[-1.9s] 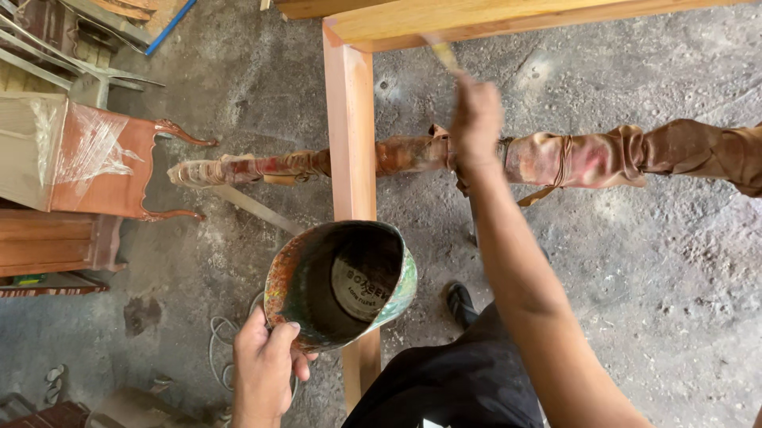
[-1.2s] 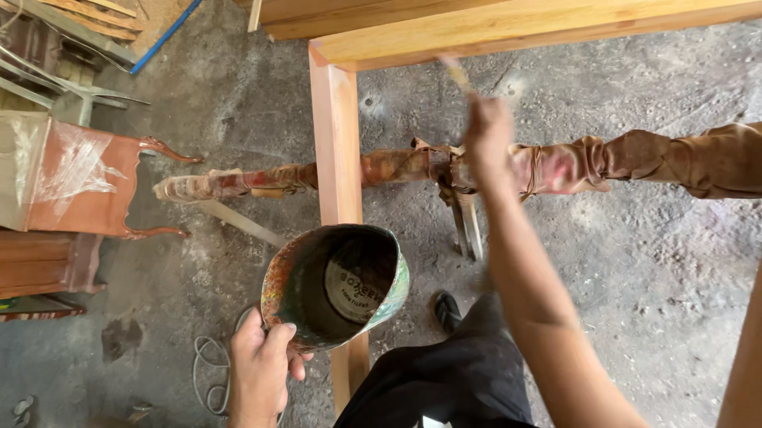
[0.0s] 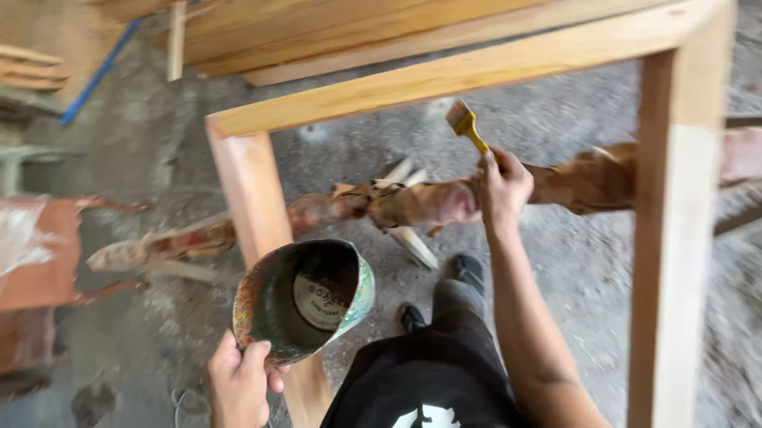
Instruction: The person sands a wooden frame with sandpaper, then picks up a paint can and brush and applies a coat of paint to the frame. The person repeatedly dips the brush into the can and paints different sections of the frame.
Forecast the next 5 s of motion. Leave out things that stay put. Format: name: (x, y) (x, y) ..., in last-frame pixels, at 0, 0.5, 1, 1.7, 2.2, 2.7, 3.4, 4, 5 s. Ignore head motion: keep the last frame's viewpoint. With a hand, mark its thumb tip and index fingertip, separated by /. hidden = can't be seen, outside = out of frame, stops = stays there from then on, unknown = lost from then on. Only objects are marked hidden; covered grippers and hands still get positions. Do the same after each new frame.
green and yellow paint can: (302, 300) (436, 265) (502, 366) (587, 327) (494, 247) (428, 216) (421, 196) (465, 208) (475, 173)
yellow-handled paintbrush: (470, 130) (702, 380) (711, 410) outside outside (684, 199) (457, 222) (500, 264) (686, 305)
left hand: (264, 340)/(269, 326) (369, 261)/(384, 222) (462, 343)/(493, 310) (526, 304)/(561, 281) (433, 240)/(462, 215) (370, 197)/(398, 166) (381, 176)/(402, 140) (418, 178)/(449, 144) (410, 155)/(438, 127)
right hand: (487, 156)/(483, 153) (743, 400)/(749, 396) (493, 342)/(491, 344) outside outside (718, 222)/(702, 223) (467, 256)/(465, 242) (508, 281)/(513, 266) (707, 328)/(702, 325)

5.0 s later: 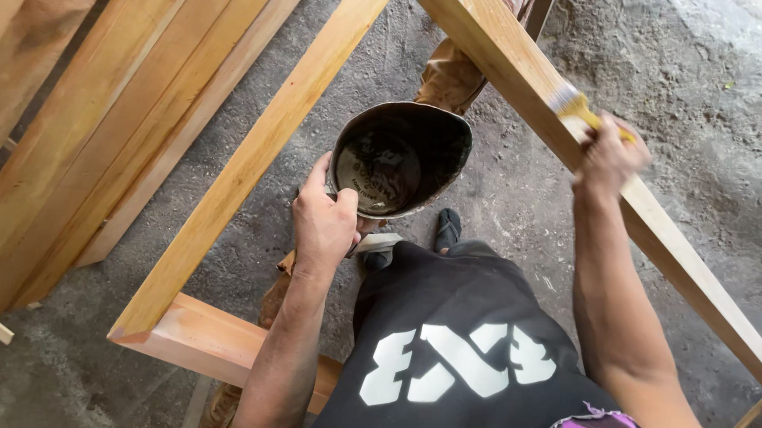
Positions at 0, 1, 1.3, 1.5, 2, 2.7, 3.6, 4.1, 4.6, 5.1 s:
green and yellow paint can: (400, 159) (356, 189) (365, 195) (372, 206) (442, 236) (440, 238) (456, 253) (474, 244) (448, 245) (453, 231)
yellow-handled paintbrush: (583, 113) (557, 142) (504, 80) (579, 164) (566, 111) (631, 231) (541, 148) (658, 280) (502, 156) (591, 227)
left hand: (343, 192)/(337, 152) (300, 220)/(294, 177) (307, 222)/(306, 179) (317, 228)/(317, 184) (399, 257)/(399, 214) (407, 263)/(409, 249) (424, 272)/(432, 243) (447, 258)/(455, 238) (417, 262)/(424, 236) (407, 237)/(413, 202)
right hand: (607, 115)/(603, 116) (562, 159)/(558, 147) (510, 111)/(513, 97) (587, 175)/(586, 167) (590, 125)/(582, 122) (608, 238)/(606, 234) (537, 187)/(539, 169) (645, 285)/(640, 277) (507, 176)/(509, 167) (598, 254)/(599, 245)

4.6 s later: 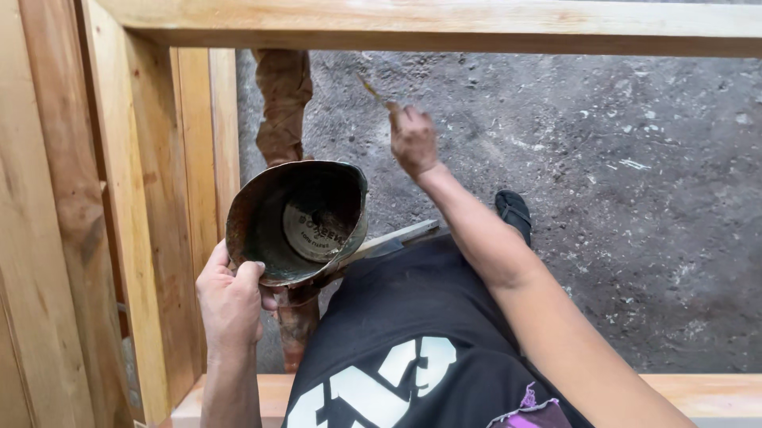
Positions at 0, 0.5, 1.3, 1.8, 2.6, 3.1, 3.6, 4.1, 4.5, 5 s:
green and yellow paint can: (296, 224) (308, 206) (320, 199) (290, 188) (254, 223) (270, 209) (257, 233) (270, 235) (330, 198) (390, 178)
yellow-handled paintbrush: (379, 95) (467, 97) (341, 195) (405, 157) (342, 57) (516, 79) (289, 69) (444, 65) (690, 88) (539, 59)
left hand: (258, 260)/(259, 232) (258, 241)/(251, 207) (294, 221)/(271, 193) (242, 222)/(228, 194) (210, 271)/(212, 240) (223, 250)/(226, 217) (209, 280)/(210, 243) (227, 277)/(224, 244) (289, 230)/(292, 206) (344, 204)/(348, 170)
right hand: (399, 109)/(396, 99) (496, 117)/(492, 107) (377, 195)/(380, 193) (434, 171)/(432, 171) (364, 76)/(357, 63) (509, 99)/(505, 96) (323, 95)/(308, 72) (465, 83)/(460, 73) (681, 107)/(676, 97) (558, 85)/(547, 89)

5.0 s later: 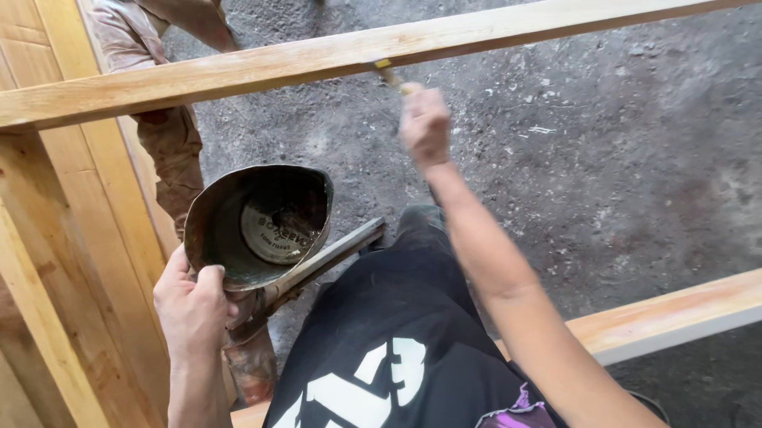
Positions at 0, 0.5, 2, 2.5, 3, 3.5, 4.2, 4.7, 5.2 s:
green and yellow paint can: (258, 227) (348, 178) (436, 103) (377, 155) (366, 184) (376, 176) (354, 195) (464, 118) (533, 91)
yellow-handled paintbrush: (389, 76) (564, 75) (534, 17) (499, 17) (393, 29) (531, 0) (363, 22) outside (674, 36)
left hand: (214, 265)/(214, 231) (295, 210)/(277, 176) (397, 147)/(383, 118) (349, 203)/(333, 176) (340, 230)/(322, 207) (346, 221)/(331, 196) (325, 241)/(302, 221) (417, 155)/(392, 129) (505, 127)/(480, 79)
right hand: (412, 96)/(406, 100) (607, 69)/(597, 76) (556, 7)/(551, 7) (498, 23)/(494, 27) (408, 17)/(398, 16) outside (380, 10)/(372, 15) outside (518, 130)/(519, 129)

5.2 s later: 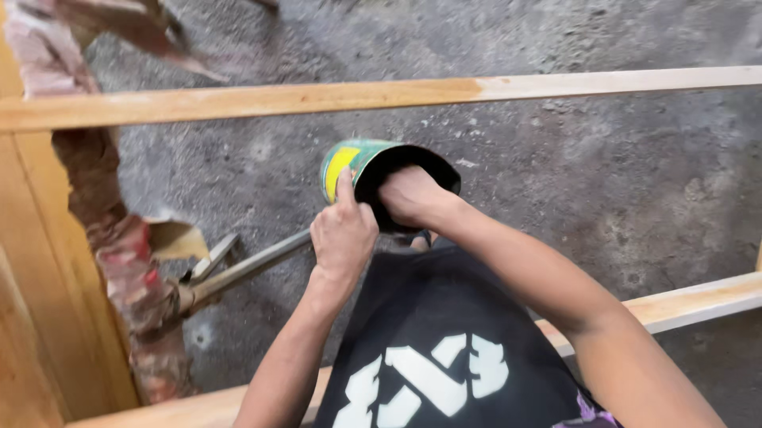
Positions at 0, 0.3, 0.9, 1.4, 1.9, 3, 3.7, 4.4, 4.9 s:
green and yellow paint can: (383, 178) (416, 176) (436, 179) (467, 194) (495, 204) (713, 169) outside (671, 274) (651, 354)
yellow-handled paintbrush: (483, 155) (481, 172) (521, 95) (649, 90) (499, 96) outside outside (751, 263) (675, 318)
left hand: (359, 203)/(344, 163) (367, 194)/(356, 159) (403, 213)/(390, 171) (449, 229)/(430, 192) (487, 237)/(464, 209) (700, 190)/(679, 168) outside (681, 308)/(637, 302) (678, 370)/(636, 382)
right hand: (389, 197)/(392, 195) (497, 172)/(489, 165) (538, 95)/(533, 89) (652, 88)/(651, 84) (506, 103)/(498, 98) outside outside outside (629, 309)/(626, 304)

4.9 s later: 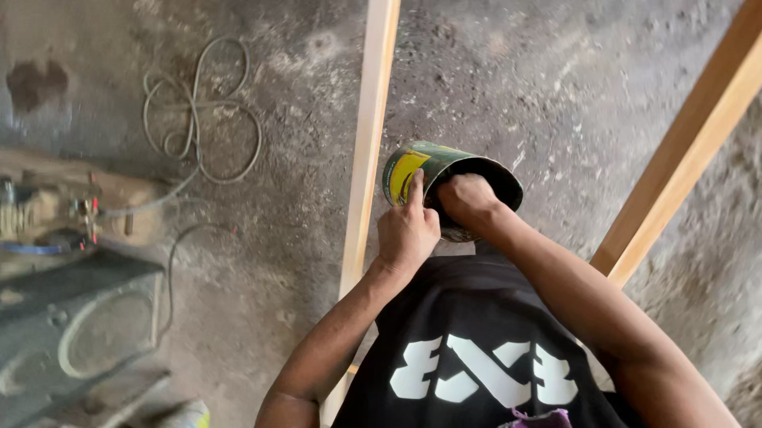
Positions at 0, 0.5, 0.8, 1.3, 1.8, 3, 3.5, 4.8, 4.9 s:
green and yellow paint can: (446, 188) (449, 123) (411, 66) (352, 22) (372, 132) (372, 94) (412, 214) (450, 241) (444, 242)
yellow-handled paintbrush: (504, 201) (488, 97) outside outside (374, 45) outside (370, 115) (406, 207) (427, 229)
left hand: (423, 209)/(417, 170) (413, 158)/(392, 138) (384, 109)/(369, 89) (344, 76)/(316, 66) (395, 160)/(366, 168) (393, 125)/(370, 131) (448, 242)/(425, 246) (476, 246)/(464, 267) (469, 242)/(456, 266)
right hand: (449, 204)/(450, 204) (507, 91)/(495, 82) outside outside (387, 48)/(383, 48) outside (384, 110)/(373, 114) (408, 192)/(402, 203) (430, 213)/(424, 224)

